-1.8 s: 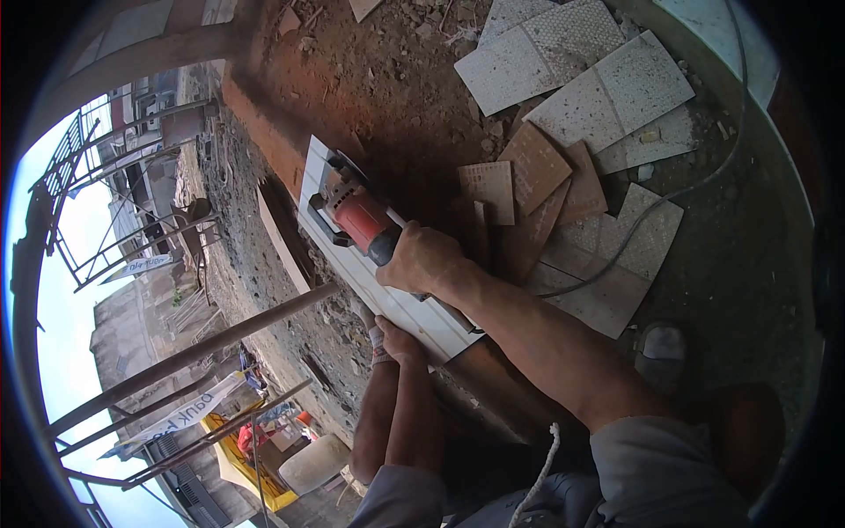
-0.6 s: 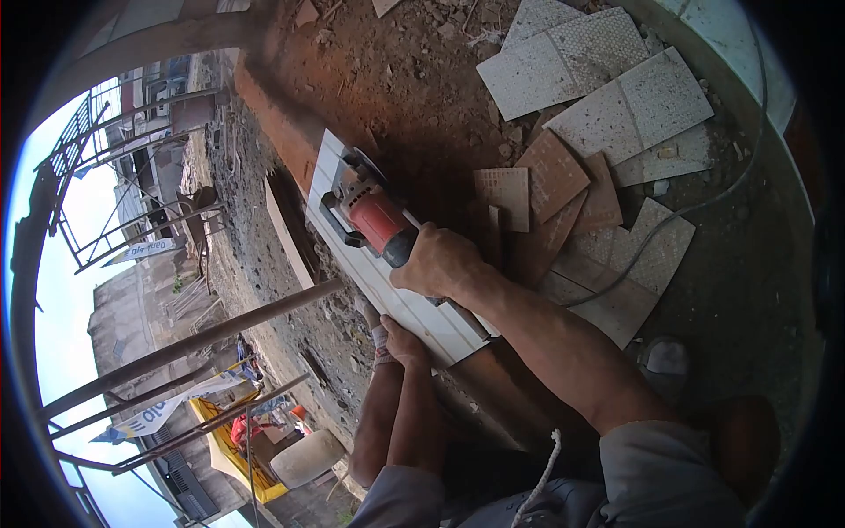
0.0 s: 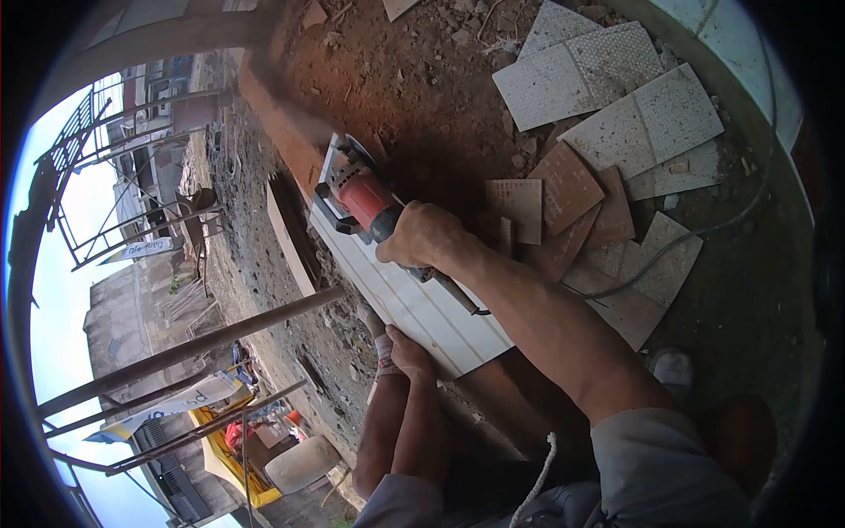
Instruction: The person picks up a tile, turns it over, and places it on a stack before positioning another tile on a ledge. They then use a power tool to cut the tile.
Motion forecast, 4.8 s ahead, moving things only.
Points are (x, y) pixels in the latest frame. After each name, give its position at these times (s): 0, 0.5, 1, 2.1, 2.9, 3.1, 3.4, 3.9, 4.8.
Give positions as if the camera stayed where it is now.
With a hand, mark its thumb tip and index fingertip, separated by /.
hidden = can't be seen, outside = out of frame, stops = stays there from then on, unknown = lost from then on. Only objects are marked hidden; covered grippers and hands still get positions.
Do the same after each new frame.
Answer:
red angle grinder: (366, 199) (332, 168) (347, 185) (390, 230) (395, 236) (395, 237) (398, 239) stops
right hand: (393, 253)/(414, 236) (351, 214)/(370, 197) (369, 237)/(390, 215) (421, 291)/(449, 261) (426, 299)/(455, 266) (426, 299)/(456, 268) (428, 302)/(460, 271) stops

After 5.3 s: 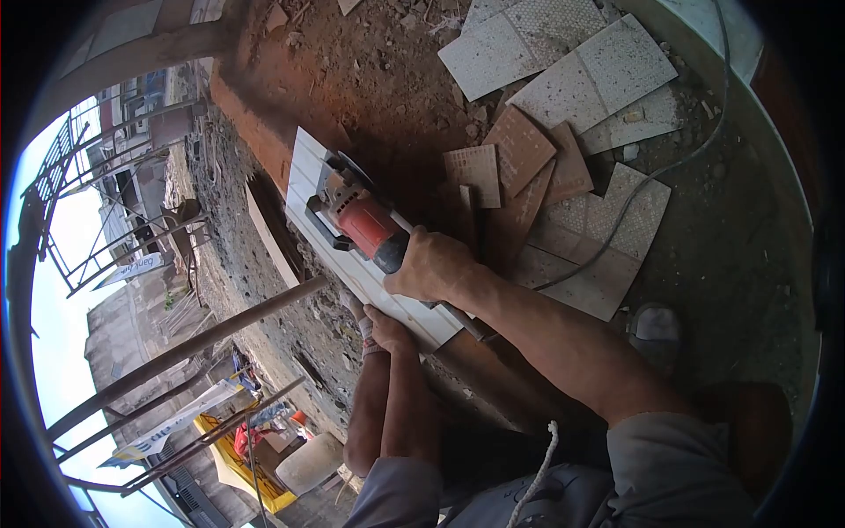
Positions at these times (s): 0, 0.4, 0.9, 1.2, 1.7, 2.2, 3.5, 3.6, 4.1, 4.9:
red angle grinder: (364, 222) (368, 226) (372, 232) (375, 233) (380, 238) (384, 243) (359, 218) (351, 212) (313, 176) (290, 158)
right hand: (397, 280)/(427, 246) (400, 284)/(431, 250) (405, 291)/(437, 256) (408, 292)/(439, 259) (414, 296)/(443, 264) (418, 301)/(449, 268) (390, 271)/(420, 240) (383, 264)/(413, 237) (340, 221)/(360, 208) (308, 198)/(328, 173)

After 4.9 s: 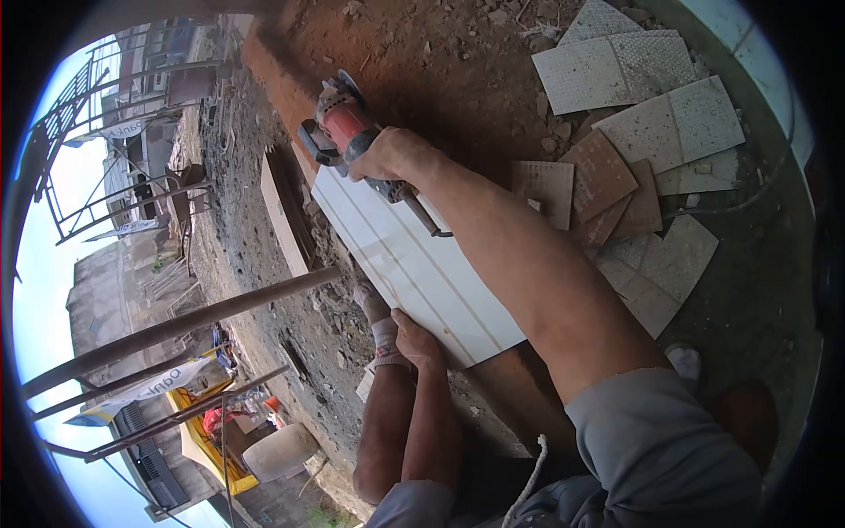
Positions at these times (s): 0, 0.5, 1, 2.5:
red angle grinder: (346, 128) (403, 184) (425, 213) (390, 182)
white striped tile: (412, 263) (414, 273) (408, 273) (381, 250)
left hand: (394, 310)/(413, 308) (396, 309)/(413, 312) (395, 309)/(413, 311) (388, 304)/(393, 307)
right hand: (361, 178)/(384, 155) (429, 250)/(452, 222) (458, 280)/(484, 246) (414, 244)/(439, 214)

